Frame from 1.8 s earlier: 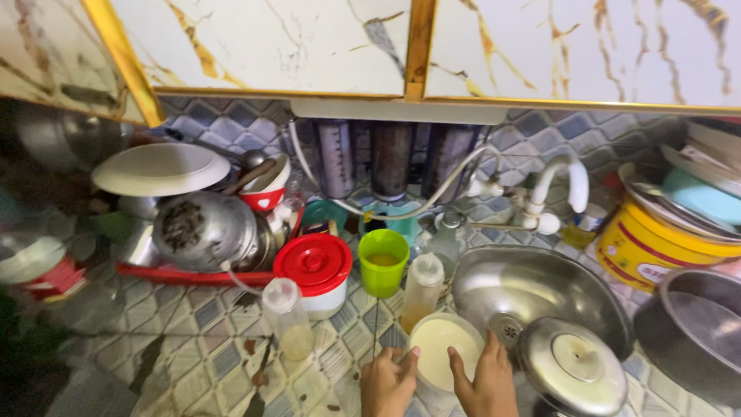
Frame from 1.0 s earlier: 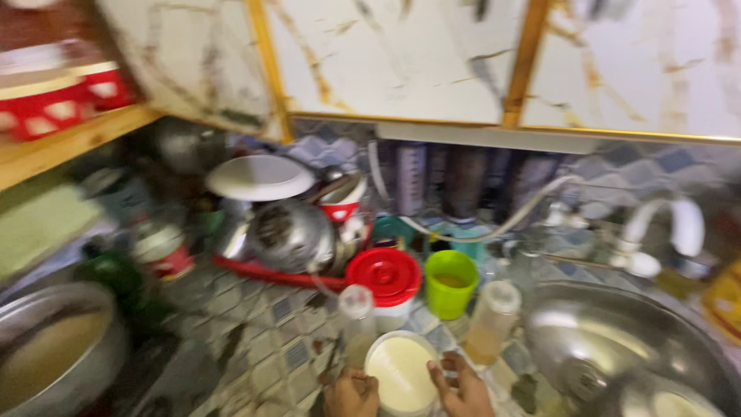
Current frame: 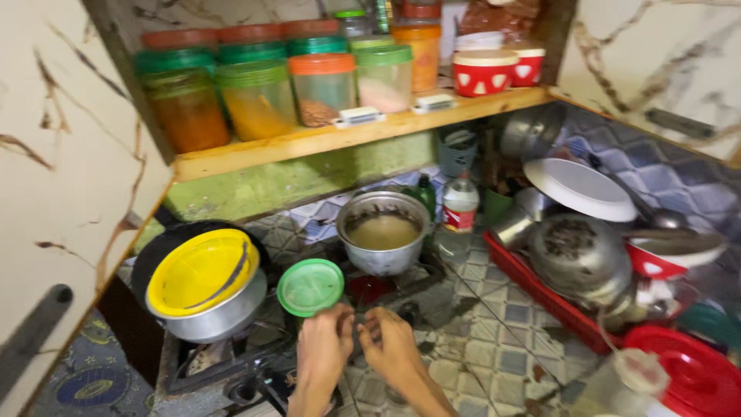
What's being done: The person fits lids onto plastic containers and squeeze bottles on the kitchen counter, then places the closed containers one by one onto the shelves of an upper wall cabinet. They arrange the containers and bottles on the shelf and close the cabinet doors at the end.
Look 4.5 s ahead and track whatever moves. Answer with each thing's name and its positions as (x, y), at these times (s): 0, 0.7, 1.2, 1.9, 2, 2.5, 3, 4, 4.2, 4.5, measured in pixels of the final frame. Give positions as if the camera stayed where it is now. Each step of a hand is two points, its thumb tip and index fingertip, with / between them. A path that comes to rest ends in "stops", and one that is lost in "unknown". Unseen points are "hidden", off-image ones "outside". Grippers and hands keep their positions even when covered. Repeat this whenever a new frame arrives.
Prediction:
green round lid: (310, 287) (310, 287) (310, 287) (310, 287) (310, 287) (310, 287) (310, 287) (366, 295) (407, 318) (508, 380)
clear round plastic lid: (311, 285) (308, 278) (390, 307) outside (606, 410) (490, 374) hidden hidden hidden hidden
left hand: (348, 318)/(349, 310) (313, 301)/(313, 289) (374, 312)/(378, 305) (586, 398)/(594, 396) (595, 402)/(597, 384) (470, 382)/(477, 367) (377, 316)/(374, 308) (364, 298)/(362, 291) (399, 299)/(401, 298) (474, 324)/(483, 328)
right hand: (362, 328)/(368, 317) (346, 297)/(350, 290) (405, 308)/(412, 290) outside/(688, 380) outside/(677, 368) (521, 391)/(540, 367) (412, 322)/(421, 313) (409, 320)/(418, 305) (438, 335)/(454, 293) (554, 373)/(551, 347)

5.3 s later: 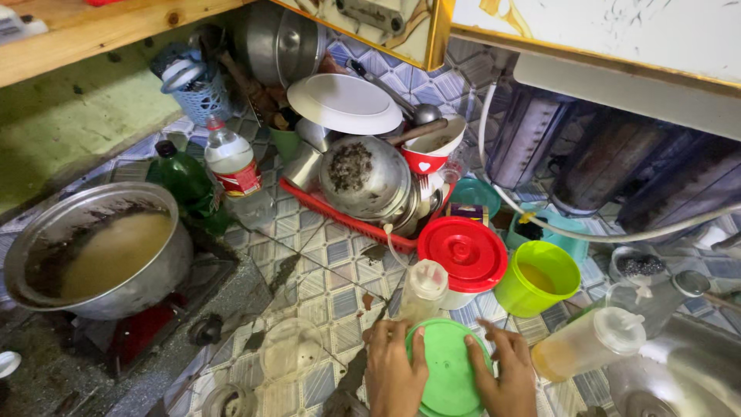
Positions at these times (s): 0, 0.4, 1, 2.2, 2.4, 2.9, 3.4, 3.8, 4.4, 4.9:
green round lid: (448, 367) (451, 365) (453, 369) (455, 366) (461, 367) (468, 364) (469, 369) (467, 373) (422, 371) (404, 357)
left hand: (420, 331)/(408, 324) (425, 323)/(413, 326) (417, 318)/(407, 326) outside/(432, 323) (495, 415)/(440, 323) (504, 407)/(444, 329) (497, 413)/(446, 331) outside/(444, 333) (430, 375)/(377, 338) (379, 369)/(362, 354)
right hand: (469, 344)/(481, 321) (474, 335)/(473, 324) (464, 309)/(467, 321) (506, 337)/(471, 335) (512, 372)/(482, 344) outside/(485, 344) outside/(474, 344) outside/(467, 345) outside/(458, 351) (443, 369)/(441, 354)

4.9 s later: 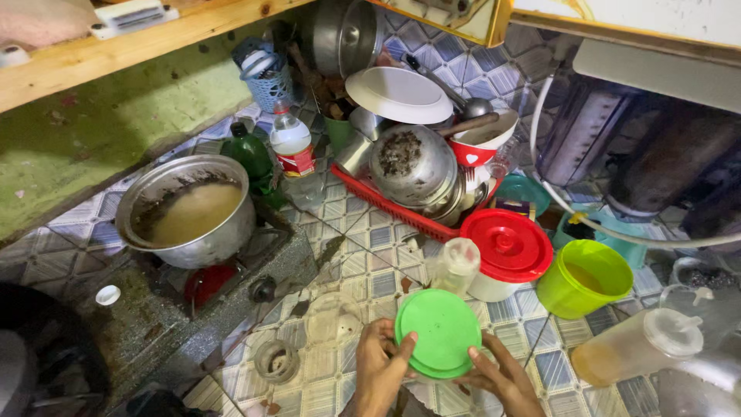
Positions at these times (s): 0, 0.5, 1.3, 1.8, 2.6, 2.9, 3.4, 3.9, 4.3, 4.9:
translucent container with cream-colored contents: (438, 368) (394, 331) (354, 276) stops
green round lid: (438, 332) (394, 297) (348, 246) stops
clear round plastic lid: (332, 320) (332, 320) (332, 320) (332, 320) (332, 320) (332, 320) (332, 320) (332, 322) (332, 316) (417, 294)
lime green plastic container: (584, 279) (584, 279) (584, 279) (584, 279) (596, 295) (547, 329) (484, 351) (484, 357) stops
left hand: (414, 336)/(398, 323) (358, 308)/(352, 290) (379, 314)/(376, 310) (564, 296)/(558, 296) (585, 298)/(572, 317) (522, 335)/(514, 345) (452, 352)/(446, 364) (350, 352)/(344, 340) (343, 330)/(341, 328) (374, 288)/(385, 290)
right hand: (477, 348)/(475, 336) (420, 334)/(434, 309) (416, 291)/(408, 281) (572, 323)/(593, 309) (609, 340)/(619, 333) (586, 364)/(614, 354) (509, 384)/(519, 374) (395, 371)/(395, 370) (375, 334)/(381, 327) (465, 298)/(463, 280)

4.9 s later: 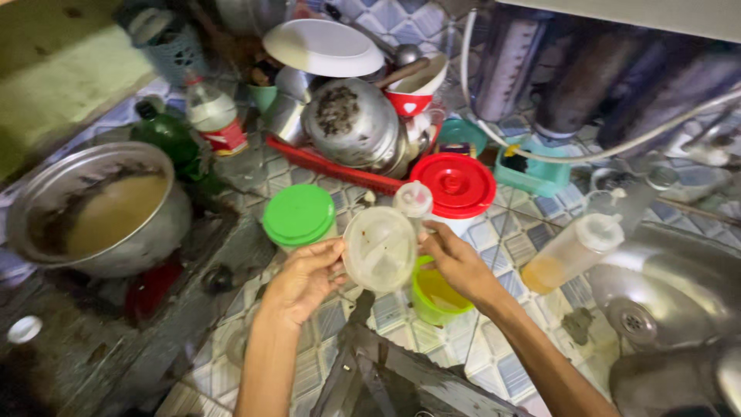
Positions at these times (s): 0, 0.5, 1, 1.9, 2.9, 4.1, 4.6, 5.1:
clear round plastic lid: (380, 248) (465, 268) (458, 279) (457, 275) (454, 275) (471, 268) stops
lime green plastic container: (440, 293) (440, 293) (440, 293) (440, 293) (449, 290) (460, 285) stops
left hand: (336, 246)/(347, 246) (420, 253)/(425, 264) (434, 268)/(416, 274) (435, 250)/(425, 255) (457, 305)/(428, 253) (487, 306)/(454, 227) (480, 305)/(466, 235) (448, 296)/(459, 267)
right hand: (425, 239)/(420, 224) (505, 270)/(499, 274) (488, 284)/(492, 284) (477, 256)/(475, 265) (474, 302)/(479, 275) (446, 322)/(474, 262) (444, 309)/(467, 258) (452, 313)/(466, 259)

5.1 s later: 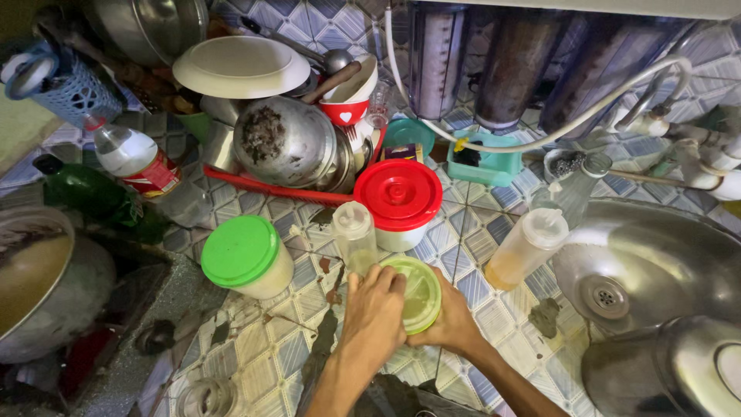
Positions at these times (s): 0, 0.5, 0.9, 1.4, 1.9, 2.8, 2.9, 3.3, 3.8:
clear round plastic lid: (409, 294) (411, 298) (404, 290) (366, 286) (273, 308) hidden hidden hidden hidden
lime green plastic container: (411, 303) (413, 307) (404, 302) (370, 297) (285, 319) hidden hidden hidden hidden
left hand: (393, 317)/(400, 284) (394, 309)/(405, 285) (370, 294)/(365, 286) (336, 331)/(320, 289) (269, 373)/(218, 326) unknown
right hand: (402, 334)/(411, 271) (405, 339)/(417, 270) (429, 306)/(432, 276) (423, 319)/(408, 265) (327, 322)/(307, 268) unknown

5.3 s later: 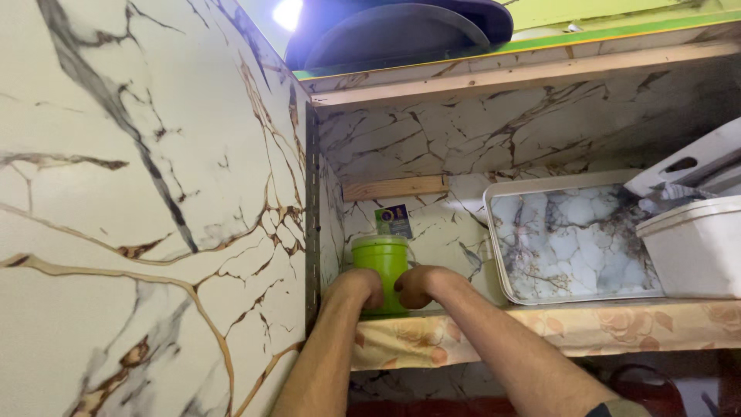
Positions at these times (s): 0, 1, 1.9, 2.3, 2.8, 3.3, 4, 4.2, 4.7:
clear round plastic lid: (379, 241) (367, 270) hidden hidden hidden hidden hidden hidden hidden
lime green plastic container: (381, 273) (378, 306) hidden hidden hidden hidden hidden hidden hidden
left hand: (373, 306)/(368, 293) (400, 299)/(390, 291) unknown
right hand: (410, 301)/(395, 289) (430, 315)/(428, 312) unknown

